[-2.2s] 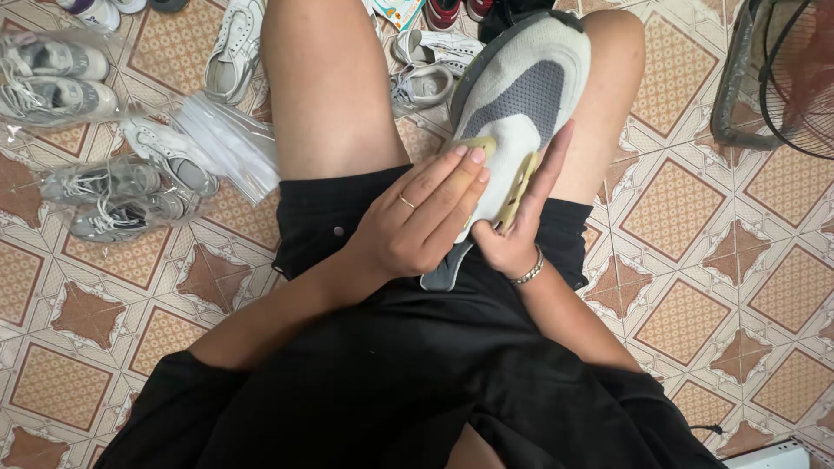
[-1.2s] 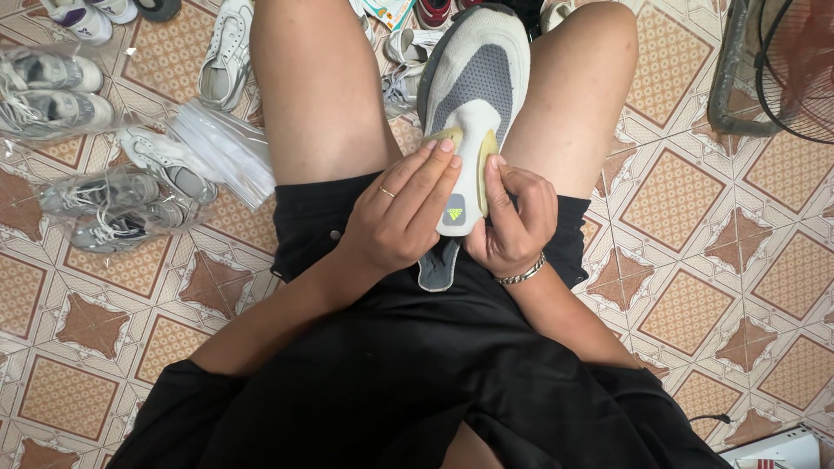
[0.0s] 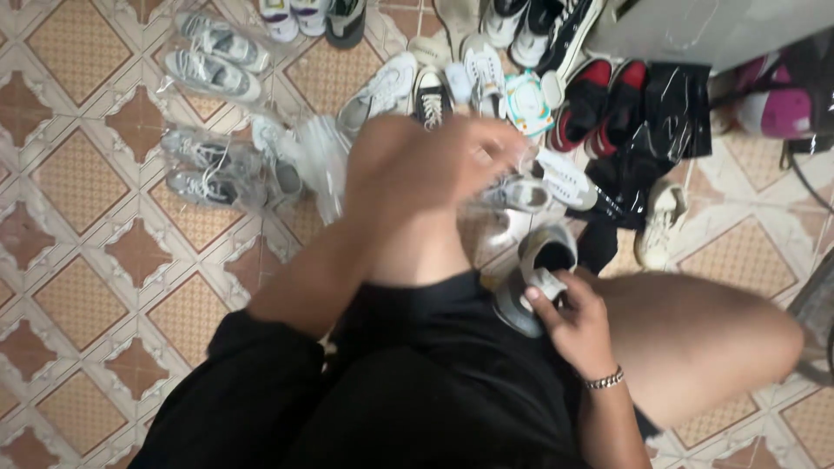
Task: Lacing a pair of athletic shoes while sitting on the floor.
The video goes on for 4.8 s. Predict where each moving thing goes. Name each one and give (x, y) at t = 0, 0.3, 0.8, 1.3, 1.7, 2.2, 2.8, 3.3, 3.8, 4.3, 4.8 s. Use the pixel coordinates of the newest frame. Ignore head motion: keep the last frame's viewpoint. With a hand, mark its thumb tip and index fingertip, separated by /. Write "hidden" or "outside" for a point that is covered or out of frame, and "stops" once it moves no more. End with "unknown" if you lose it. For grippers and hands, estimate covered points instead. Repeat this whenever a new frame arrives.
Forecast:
grey and yellow knit sneaker: (538, 274) (555, 230) (562, 148) (610, 143) stops
grey and yellow knit sneaker: (345, 21) (345, 21) (345, 38) (307, 28) (599, 183) (591, 268) (597, 254) (587, 247) (561, 229) (585, 251) (585, 251)
light grey flat shoelace: hidden hidden hidden hidden hidden hidden hidden hidden (562, 264) (580, 297) (638, 278)
light grey flat shoelace: hidden hidden hidden hidden hidden hidden hidden hidden (529, 264) (535, 294) (405, 195)
left hand: (518, 160)/(528, 149) (322, 27)/(321, 26) (334, 76)/(333, 78) (318, 82)/(299, 73) (506, 317)/(501, 301) (502, 338)/(528, 314) (536, 309)/(547, 297) (538, 286)/(542, 271) (551, 272)/(569, 262) (559, 306)/(572, 288) (437, 183)/(430, 198)
right hand: (530, 293)/(542, 280) (553, 246)/(566, 239) (548, 225)/(559, 204) (546, 210)/(554, 193) (615, 260)/(653, 208) (551, 315)/(613, 271) (559, 324)/(644, 285) (544, 316)/(614, 262) (560, 275)/(582, 226) (622, 320)/(600, 315) outside

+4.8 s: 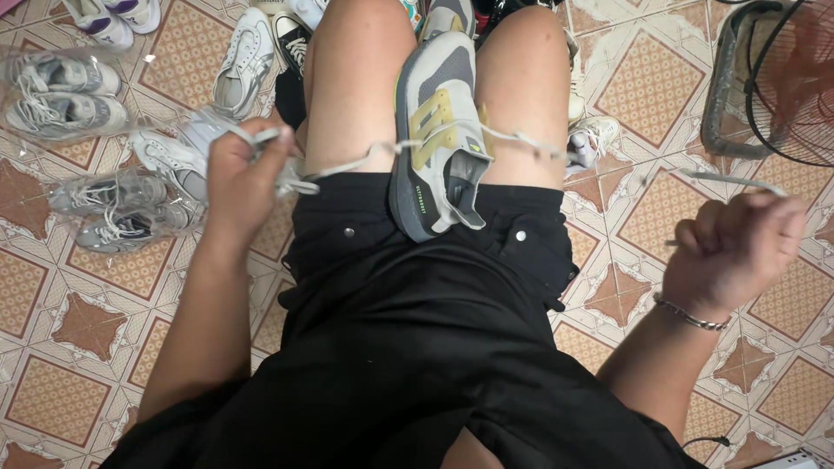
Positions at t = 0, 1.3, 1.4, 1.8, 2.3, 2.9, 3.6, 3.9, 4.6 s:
grey and yellow knit sneaker: (440, 134) (440, 134) (440, 134) (440, 134) (440, 134) (440, 134) (440, 130) (452, 132) (459, 137)
light grey flat shoelace: (502, 135) (586, 219) (568, 186) (566, 192) (540, 210) (499, 217) (532, 174) (530, 149) (501, 115)
light grey flat shoelace: (280, 163) (355, 174) (378, 183) (363, 195) stops
left hand: (290, 133)/(294, 152) (376, 170)/(370, 166) (398, 187)/(395, 177) (394, 164)/(346, 105) (437, 210)/(436, 222) (477, 231)/(483, 217) (442, 234)/(462, 216) (422, 242)/(451, 223) (476, 120)/(479, 119)
right hand: (800, 205)/(752, 215) (621, 182)/(622, 174) (563, 182)/(566, 171) (575, 184)/(597, 173) (666, 209)/(702, 197) (510, 231)/(512, 188) (533, 179)/(548, 144) (536, 160)/(535, 145) (511, 113)/(514, 118)

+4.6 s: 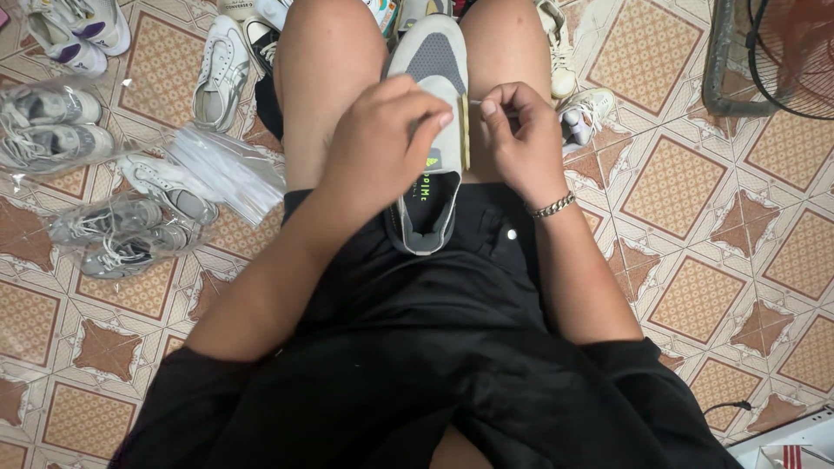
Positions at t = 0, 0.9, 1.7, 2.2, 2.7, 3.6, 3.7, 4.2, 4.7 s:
light grey flat shoelace: (477, 103) (456, 101) (457, 97) (516, 129) (511, 125) (518, 126) (402, 108) (324, 96) (371, 103)
left hand: (444, 114)/(448, 112) (440, 99)/(431, 97) (437, 158)/(431, 94) (377, 118)/(373, 97) (379, 120)/(375, 98) (379, 96)/(383, 96) (368, 93)/(374, 94) (22, 111)/(29, 93) (164, 129)/(99, 103)
right hand: (487, 100)/(491, 104) (456, 114)/(456, 96) (456, 39)/(457, 34) (400, 97)/(408, 100) (392, 104)/(399, 105) (394, 104)/(397, 100) (403, 122)/(404, 87) (453, 133)/(464, 73) (487, 113)/(487, 103)

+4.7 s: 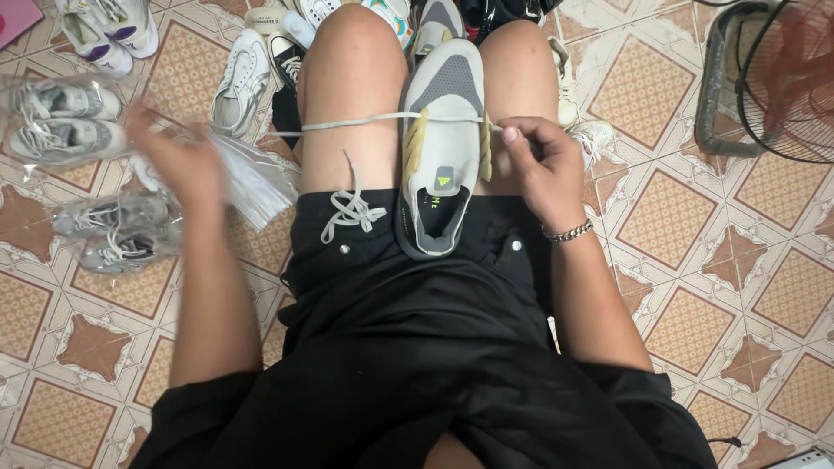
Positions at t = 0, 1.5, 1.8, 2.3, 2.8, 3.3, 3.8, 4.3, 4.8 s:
grey and yellow knit sneaker: (442, 146) (442, 146) (442, 146) (442, 146) (442, 146) (456, 150) (458, 150) (455, 147) (447, 148)
light grey flat shoelace: (397, 117) (454, 127) (465, 134) (464, 126) (470, 135) (470, 119) (469, 119) (466, 117) (416, 117)
left hand: (195, 127)/(139, 98) (372, 130)/(363, 138) (336, 149)/(340, 182) unknown
right hand: (506, 135)/(506, 126) (526, 150)/(524, 154) (665, 164)/(633, 193) outside/(790, 256) outside outside outside (684, 155)/(705, 143) (434, 129)/(440, 127)

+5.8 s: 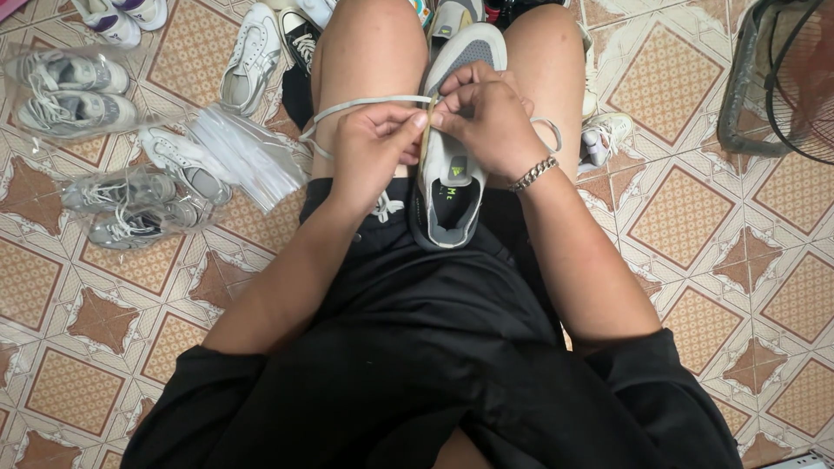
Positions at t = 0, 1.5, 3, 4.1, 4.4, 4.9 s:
light grey flat shoelace: (424, 100) (444, 123) (483, 116) (430, 106) (432, 106) (487, 144)
left hand: (421, 118)/(429, 117) (392, 115)/(385, 105) (460, 144)/(471, 120) (500, 141)/(494, 114) (511, 143)/(493, 114) (454, 155)/(469, 121)
right hand: (434, 123)/(439, 119) (486, 109)/(497, 110) (506, 170)/(512, 151) (504, 174)/(516, 155) (528, 153)/(515, 149) (572, 146)/(561, 149)

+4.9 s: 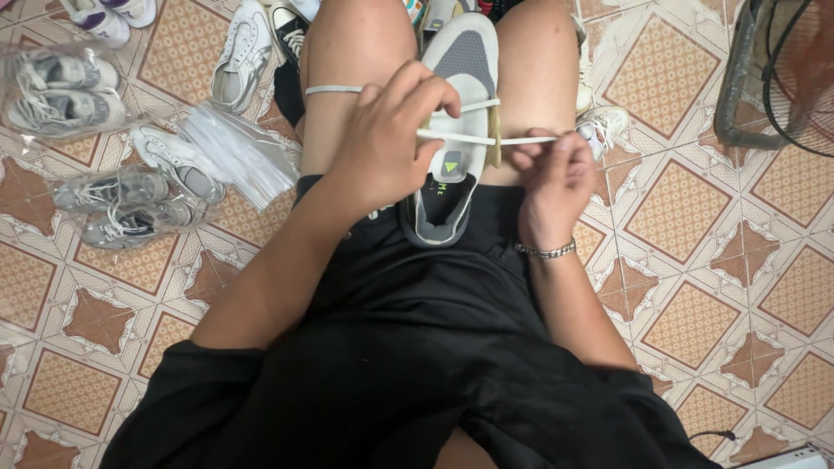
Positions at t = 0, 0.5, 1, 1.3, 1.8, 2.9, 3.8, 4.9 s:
light grey flat shoelace: (472, 137) (474, 138) (454, 124) (440, 120) (430, 112) (425, 143) (440, 132) (433, 129)
left hand: (438, 148)/(451, 113) (427, 145)/(444, 113) (412, 163)/(403, 145) (403, 157)/(401, 140) (399, 155)/(401, 143) (386, 128)/(393, 138) (379, 134)/(389, 139) (398, 146)/(396, 136)
right hand: (559, 137)/(548, 140) (677, 162)/(643, 166) (567, 137)/(571, 127) (462, 142)/(465, 137) (410, 151)/(415, 149) (442, 166)/(451, 125) (447, 182)/(468, 177) (438, 158)/(443, 144)

